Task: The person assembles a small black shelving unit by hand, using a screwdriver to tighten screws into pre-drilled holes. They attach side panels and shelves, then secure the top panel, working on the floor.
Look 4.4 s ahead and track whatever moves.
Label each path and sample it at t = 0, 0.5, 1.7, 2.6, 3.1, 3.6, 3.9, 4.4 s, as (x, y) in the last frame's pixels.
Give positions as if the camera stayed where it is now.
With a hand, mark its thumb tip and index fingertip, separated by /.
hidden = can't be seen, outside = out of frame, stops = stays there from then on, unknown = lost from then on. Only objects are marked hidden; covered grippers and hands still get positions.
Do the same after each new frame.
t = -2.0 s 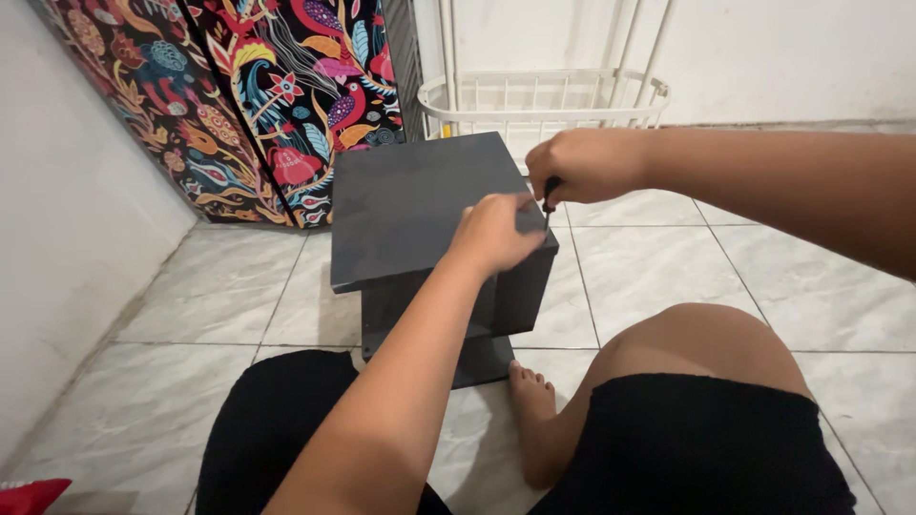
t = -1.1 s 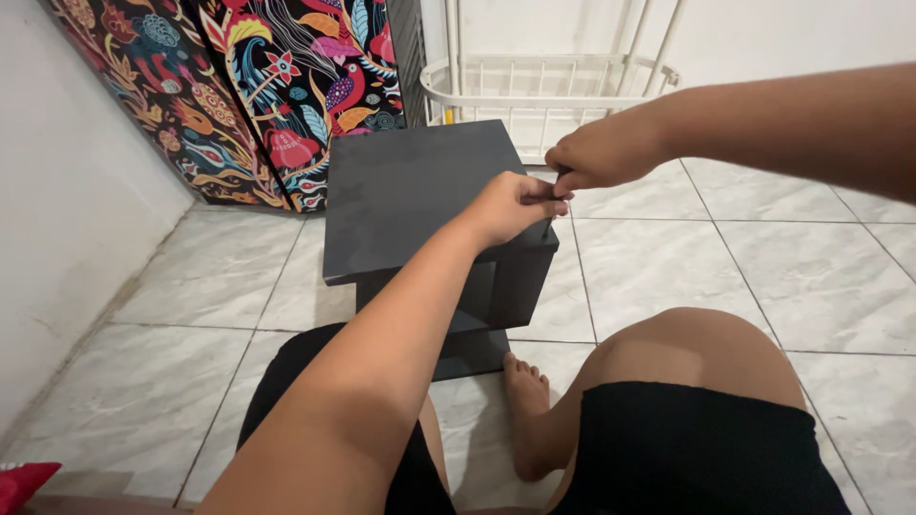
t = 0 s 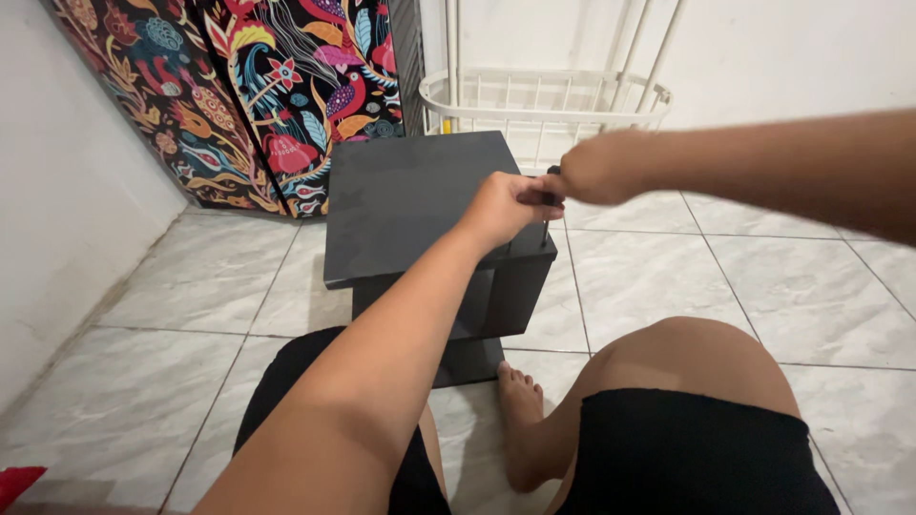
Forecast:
left hand: (558, 213)/(557, 201) (561, 213)/(564, 206) (563, 220)/(563, 207) (555, 214)/(552, 212) (546, 213)/(546, 209) (552, 216)/(544, 202) (548, 227)/(543, 217) (554, 222)/(542, 213)
right hand: (544, 190)/(565, 192) (549, 182)/(573, 196) (539, 186)/(561, 188) (573, 98)/(586, 152) (570, 86)/(570, 154) (584, 104)/(574, 166) (561, 112)/(568, 172) (533, 178)/(576, 181)

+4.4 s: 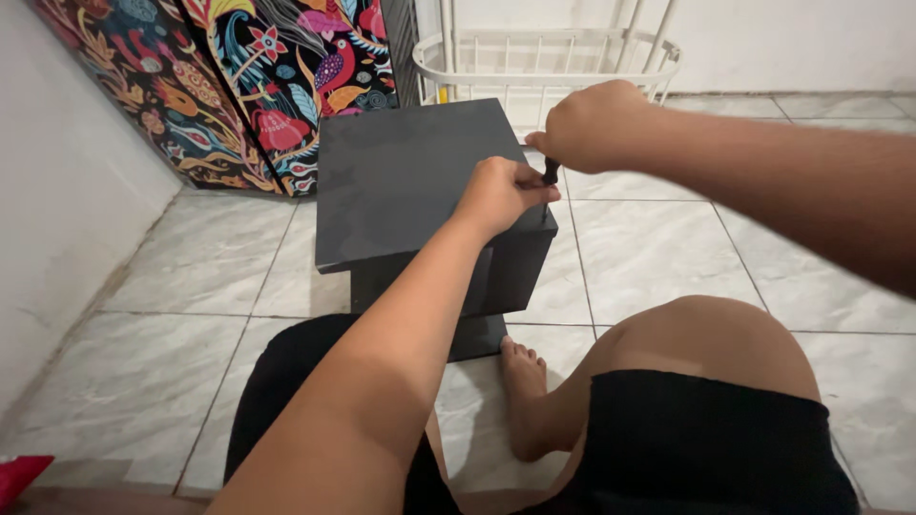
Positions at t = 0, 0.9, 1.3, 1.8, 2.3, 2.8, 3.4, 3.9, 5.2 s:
black-handled screwdriver: (551, 173) (557, 176) (562, 167) (556, 163) (555, 161) (556, 157) stops
left hand: (556, 196)/(544, 186) (550, 208)/(552, 198) (547, 219)/(550, 203) (521, 188)/(543, 189) (543, 194)/(555, 180) (560, 176)/(557, 166) (563, 184)/(562, 174) (563, 179)/(564, 170) (567, 173)/(557, 167)
right hand: (535, 148)/(580, 152) (553, 158)/(596, 149) (564, 157)/(576, 131) (568, 152)/(565, 143) (560, 148)/(563, 138) (552, 137)/(613, 136) (554, 144)/(601, 133) (570, 152)/(562, 136) (547, 141)/(573, 131)

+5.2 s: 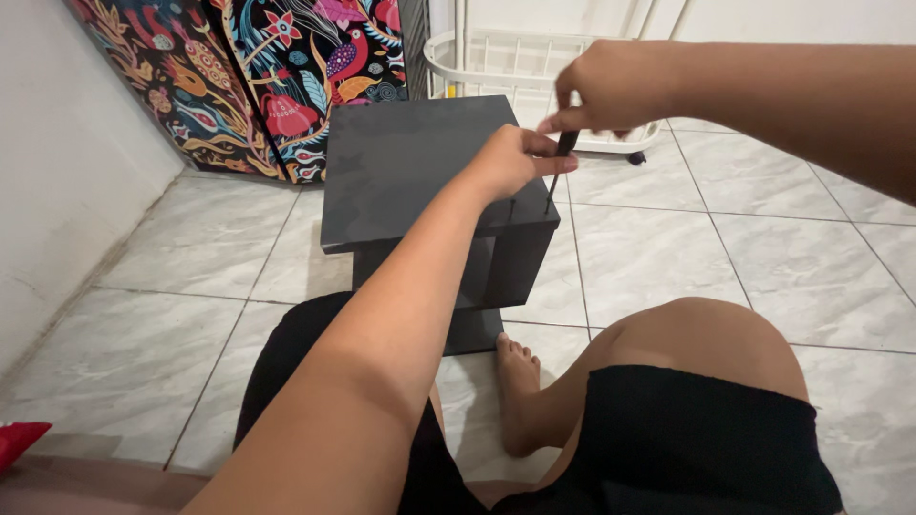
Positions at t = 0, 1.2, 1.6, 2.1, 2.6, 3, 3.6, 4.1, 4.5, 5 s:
black-handled screwdriver: (564, 147) (560, 149) (559, 154) (617, 121) (592, 242) (596, 243) (621, 244) (588, 249) (588, 228) (608, 221)
small black shelving unit: (429, 209) (429, 209) (429, 209) (429, 209) (431, 212) (431, 214) (427, 214) (431, 210) (442, 211) (461, 215)
left hand: (573, 169)/(563, 163) (568, 173)/(562, 159) (566, 176)/(558, 164) (461, 136)/(475, 197) (474, 197)/(483, 227) (475, 201)/(477, 229) (293, 214)/(313, 271) (345, 162)/(348, 175) (364, 197)/(364, 197) (501, 224)/(508, 230)
right hand: (556, 135)/(582, 127) (568, 143)/(564, 136) (560, 136)/(570, 135) (640, 75)/(629, 91) (550, 192)/(547, 210) (546, 191)/(547, 218) (557, 184)/(561, 210) (542, 199)/(537, 227) (547, 178)/(557, 196) (549, 163)/(567, 192)

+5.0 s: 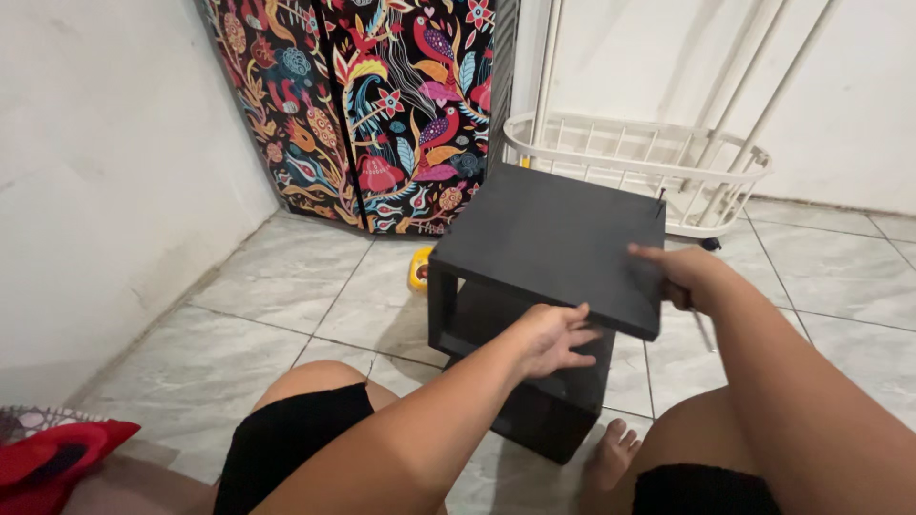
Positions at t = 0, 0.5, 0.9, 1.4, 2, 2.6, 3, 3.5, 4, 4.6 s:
black-handled screwdriver: (696, 315) (735, 306) (594, 211) (525, 226) (515, 233) (517, 234) (509, 236) (512, 230) (512, 239) (516, 229)
small black shelving unit: (544, 290) (574, 286) (574, 290) (582, 301) stops
left hand: (584, 305)/(587, 310) (470, 227)/(456, 242) (504, 269)/(499, 284) (494, 269)/(500, 271) (501, 263)/(504, 273) (501, 262)/(506, 271) (521, 251)/(511, 238) (522, 244)/(514, 238) (521, 248)/(519, 243) (527, 244)/(521, 234)
right hand: (635, 250)/(652, 280) (667, 261)/(697, 269) (592, 169)/(587, 168) (509, 202)/(521, 199) (506, 213)/(515, 210) (510, 216)/(516, 214) (511, 229)/(514, 215) (504, 224)/(535, 217) (507, 236)/(528, 215) (517, 220)/(532, 215)

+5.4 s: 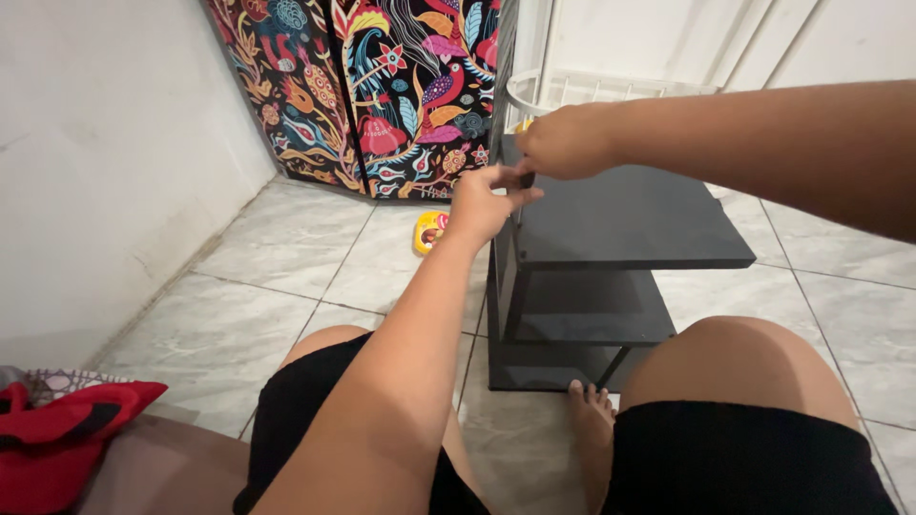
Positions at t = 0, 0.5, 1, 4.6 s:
right hand: (532, 172)/(535, 163) (521, 172)/(554, 162) (534, 178)/(532, 163) unknown

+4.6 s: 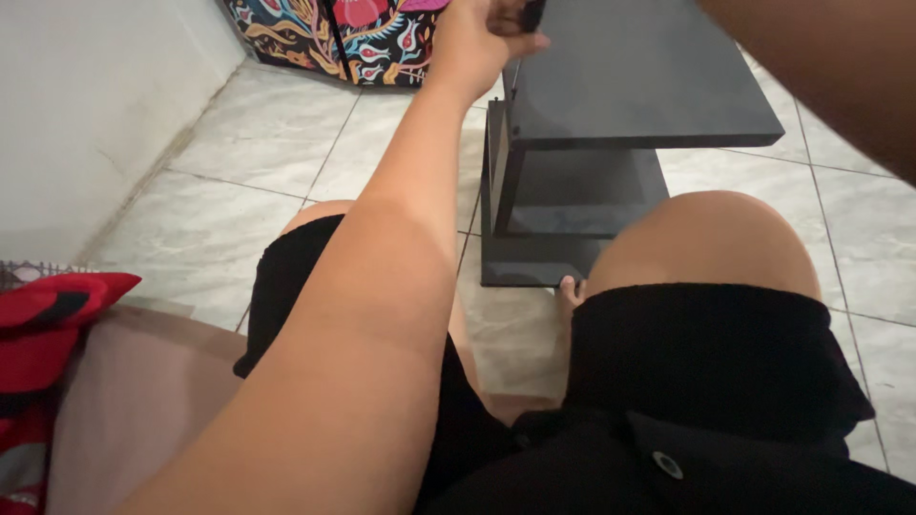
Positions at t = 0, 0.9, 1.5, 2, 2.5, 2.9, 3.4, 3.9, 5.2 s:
black-handled screwdriver: (530, 20) (513, 19) (517, 20) (522, 19) (518, 18) (522, 17) (523, 10) (524, 24) (526, 2)
left hand: (540, 42)/(526, 13) (522, 40)/(514, 22) (526, 44)/(516, 24) (529, 41)/(525, 29) (535, 34)/(522, 20) (541, 37)/(513, 26) (525, 36)/(522, 22) (539, 45)/(523, 27) (552, 14)/(514, 10)

